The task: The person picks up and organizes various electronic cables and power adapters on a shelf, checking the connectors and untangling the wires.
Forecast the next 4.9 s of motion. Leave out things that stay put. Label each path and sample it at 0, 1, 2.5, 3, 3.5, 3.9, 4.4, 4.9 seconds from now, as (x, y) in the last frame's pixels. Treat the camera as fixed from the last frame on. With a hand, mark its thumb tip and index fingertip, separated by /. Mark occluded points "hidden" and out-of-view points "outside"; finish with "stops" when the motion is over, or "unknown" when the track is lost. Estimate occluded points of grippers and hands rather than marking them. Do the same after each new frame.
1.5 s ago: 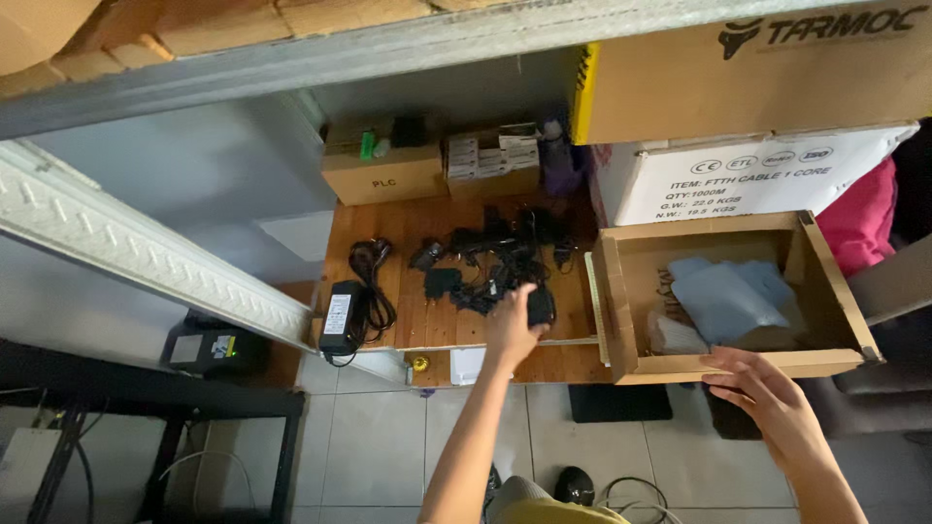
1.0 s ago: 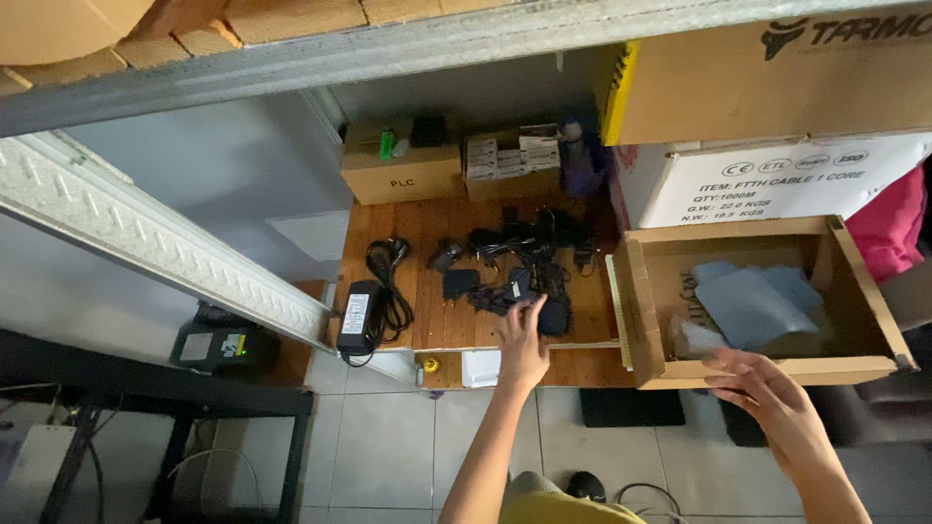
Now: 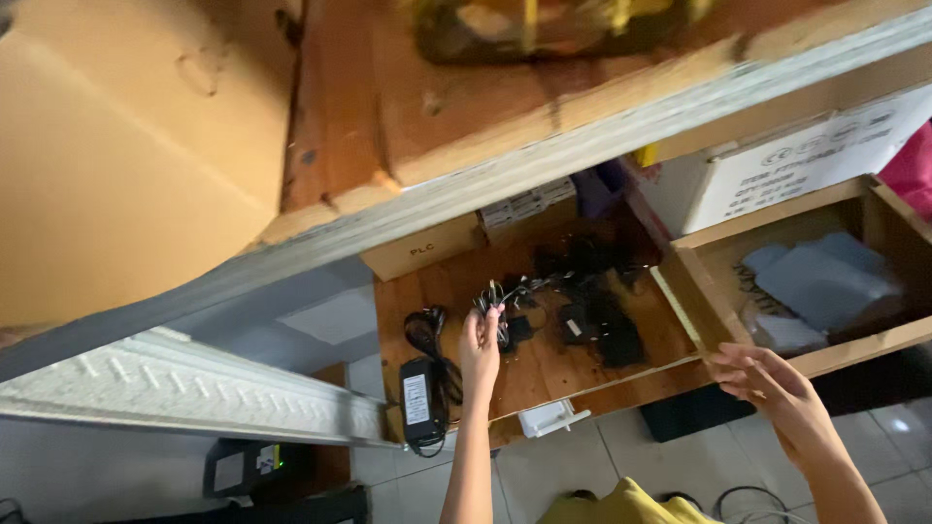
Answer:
black power adapter with thin cable: (498, 303) (462, 281) (727, 428) (881, 504) (910, 506) (892, 517) (865, 501) (920, 461)
left hand: (493, 310)/(498, 311) (455, 292)/(464, 277) (691, 413)/(691, 363) (899, 492)/(886, 437) outside/(904, 455) (878, 503)/(875, 453) (860, 492)/(842, 440) (921, 459)/(911, 427)
right hand: (748, 359)/(725, 350) (527, 393)/(511, 361) (805, 468)/(765, 433) (910, 521)/(884, 494) outside outside/(927, 485) outside/(891, 514) outside

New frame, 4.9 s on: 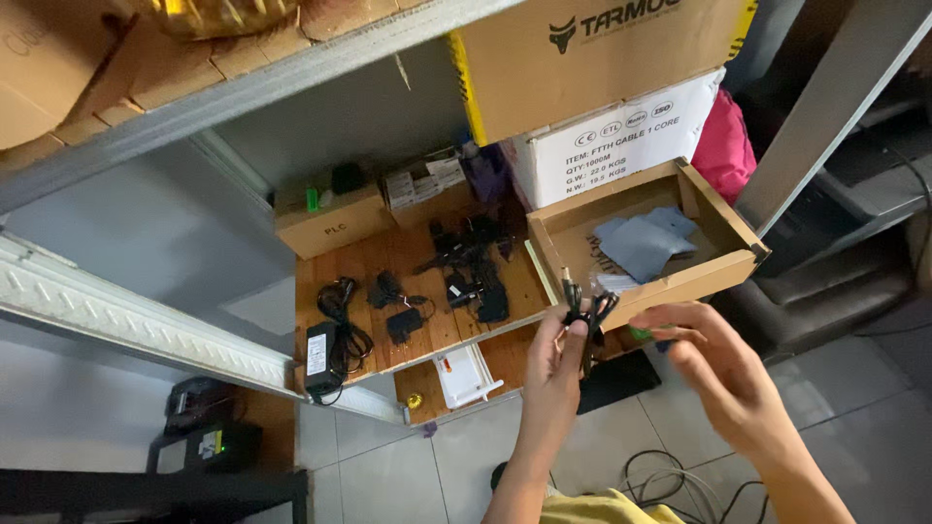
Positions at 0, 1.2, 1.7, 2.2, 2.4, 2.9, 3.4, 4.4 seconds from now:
black power adapter with thin cable: (585, 323) (548, 320) (548, 327) (548, 331) (546, 333) (550, 340) (571, 342) (552, 348)
piece of black tape: hidden (613, 320) (611, 324) (594, 320) (590, 319) (593, 330) (610, 345) (604, 341)
left hand: (580, 319)/(595, 307) (576, 314)/(574, 317) (587, 328)/(578, 321) (595, 335)/(581, 327) (592, 336)/(578, 326) (598, 342)/(580, 328) (608, 352)/(588, 319) (583, 347)/(575, 323)
right hand: (668, 346)/(645, 317) (658, 328)/(651, 316) (651, 353)/(651, 348) (609, 351)/(621, 325) (608, 340)/(619, 323) (621, 343)/(619, 335) (635, 341)/(624, 343) (641, 348)/(635, 329)

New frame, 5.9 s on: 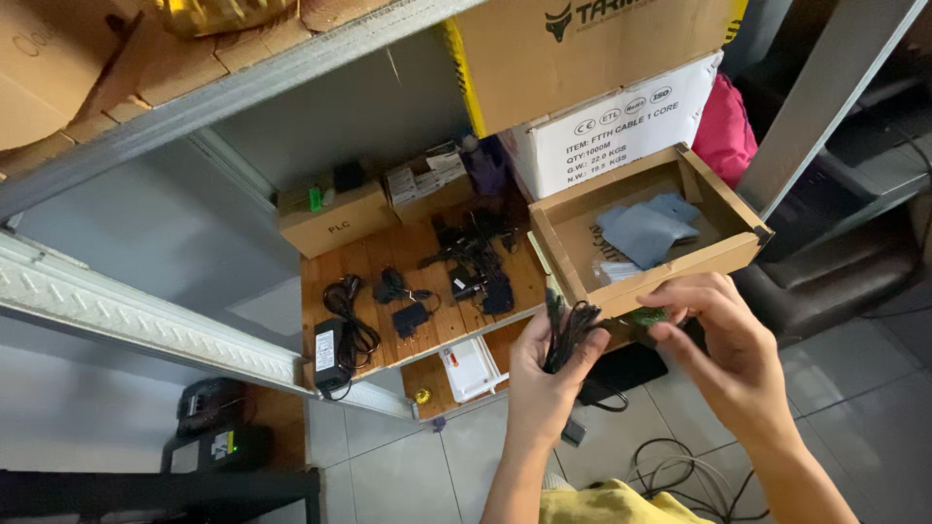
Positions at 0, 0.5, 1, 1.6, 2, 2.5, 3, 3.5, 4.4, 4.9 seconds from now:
black power adapter with thin cable: (565, 335) (578, 332) (577, 333) (495, 298) (511, 304) (539, 311) (539, 313) (527, 284) (471, 199) (500, 198)
piece of black tape: hidden hidden hidden (717, 310) (648, 302) (610, 298) (642, 298) (640, 267) outside outside
piece of black tape: hidden hidden hidden (541, 307) (561, 312) (581, 323) (596, 318) (596, 297) (562, 190) (582, 197)
left hand: (606, 329)/(595, 323) (610, 333)/(611, 323) (596, 325)/(590, 342) (511, 296)/(523, 315) (527, 298)/(537, 308) (558, 302)/(561, 304) (570, 314)/(564, 312) (567, 294)/(554, 288) (512, 194)/(499, 204) (541, 197)/(526, 206)
right hand: (653, 332)/(649, 304) (634, 340)/(639, 325) (635, 353)/(631, 343) (726, 331)/(731, 326) (667, 315)/(661, 295) (609, 333)/(635, 281) (628, 329)/(655, 276) (633, 301)/(650, 243) outside outside

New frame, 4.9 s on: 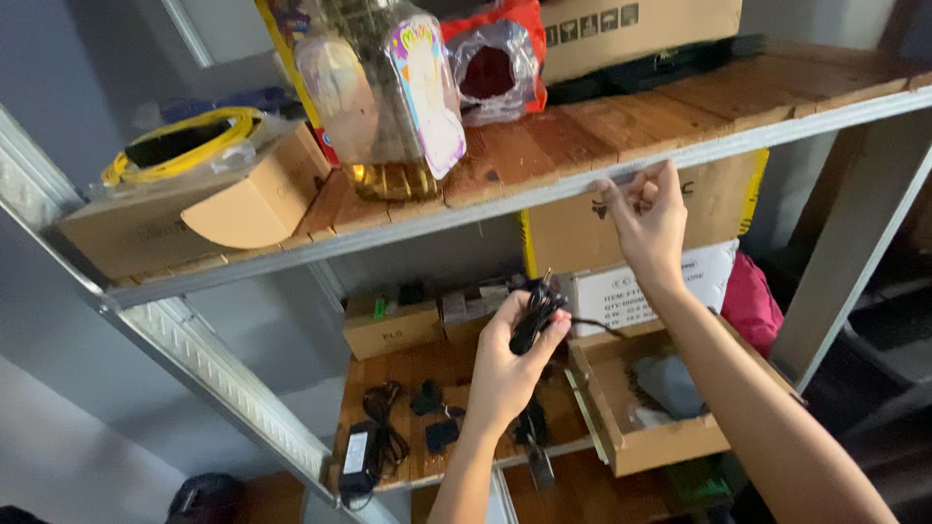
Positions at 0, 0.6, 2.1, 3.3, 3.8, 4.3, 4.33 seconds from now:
piece of black tape: (614, 185) (628, 180) (612, 164) hidden (600, 199) (606, 190) (606, 190)
right hand: (604, 184)/(637, 192) (630, 181)/(639, 176) (595, 170)/(613, 146) (617, 153)/(619, 133) (609, 189)/(624, 164) (616, 180)/(629, 168) (616, 181)/(627, 169)

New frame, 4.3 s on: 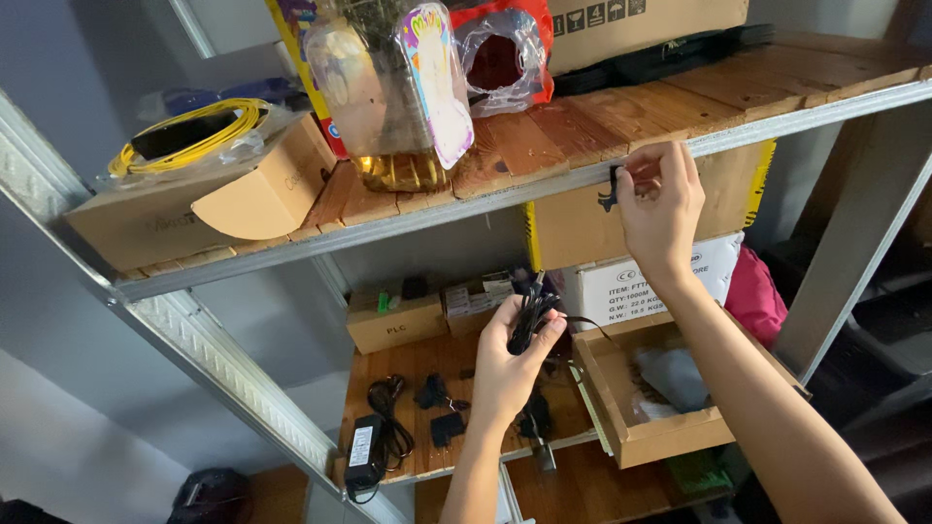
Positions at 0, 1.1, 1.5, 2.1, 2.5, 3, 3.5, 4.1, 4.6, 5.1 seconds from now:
black power adapter with thin cable: (533, 316) (536, 314) (533, 316) (536, 319) (540, 320) (536, 318) (544, 310) (554, 303) (548, 315) (571, 309)
piece of black tape: (615, 180) (605, 176) (602, 175) (607, 171) (595, 177) (604, 179) stops
piece of black tape: (587, 322) (591, 323) (588, 324) (590, 327) (594, 323) (589, 324) (598, 319) (666, 237) (627, 181) (626, 169)
left hand: (560, 319)/(552, 322) (565, 319)/(555, 322) (562, 322)/(553, 322) (563, 326)/(555, 326) (570, 321)/(561, 325) (564, 322)/(556, 324) (574, 315)/(566, 310) (579, 310)/(585, 301) (574, 320)/(565, 324) (599, 318)/(594, 313)
right hand: (624, 171)/(635, 160) (617, 175)/(616, 164) (608, 173)/(615, 160) (608, 168)/(637, 155) (599, 171)/(633, 175) (625, 171)/(634, 176) (630, 342)/(603, 331) (661, 227)/(644, 218) (626, 170)/(663, 153) (625, 160)/(678, 146)

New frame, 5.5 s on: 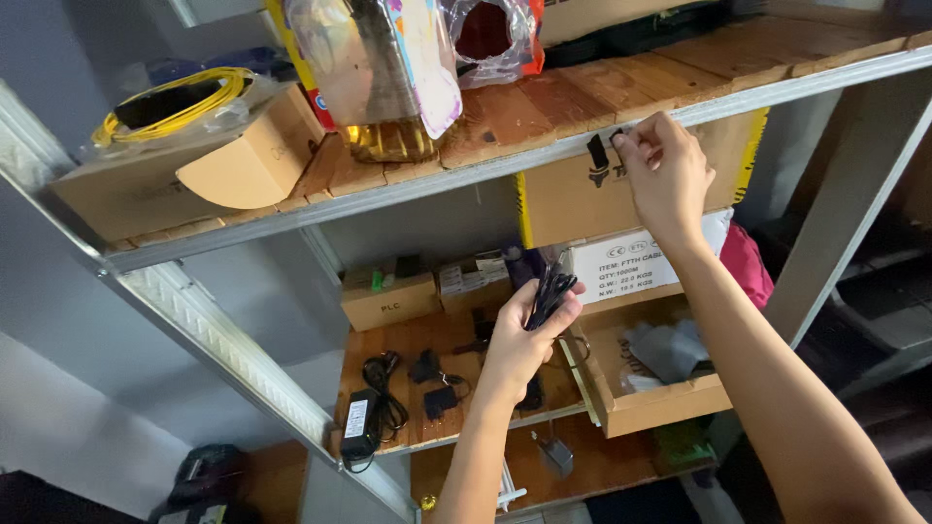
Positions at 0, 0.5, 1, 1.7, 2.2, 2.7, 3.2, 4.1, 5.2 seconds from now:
black power adapter with thin cable: (549, 297) (509, 295) (526, 358) (426, 420) (324, 434) outside (395, 510) (602, 493) (523, 467)
left hand: (576, 302)/(571, 302) (519, 294)/(533, 305) (526, 362)/(535, 349) (425, 395)/(426, 401) (313, 429)/(321, 414) (248, 467)/(258, 471) (356, 486)/(361, 464) outside (520, 423)/(536, 424)
right hand: (618, 140)/(633, 146) (627, 226)/(627, 220) (615, 382)/(598, 372) (565, 488)/(572, 484) (548, 485)/(552, 493) (657, 452)/(649, 457) (490, 452)/(480, 421) (749, 428)/(743, 406) (686, 387)/(680, 384)

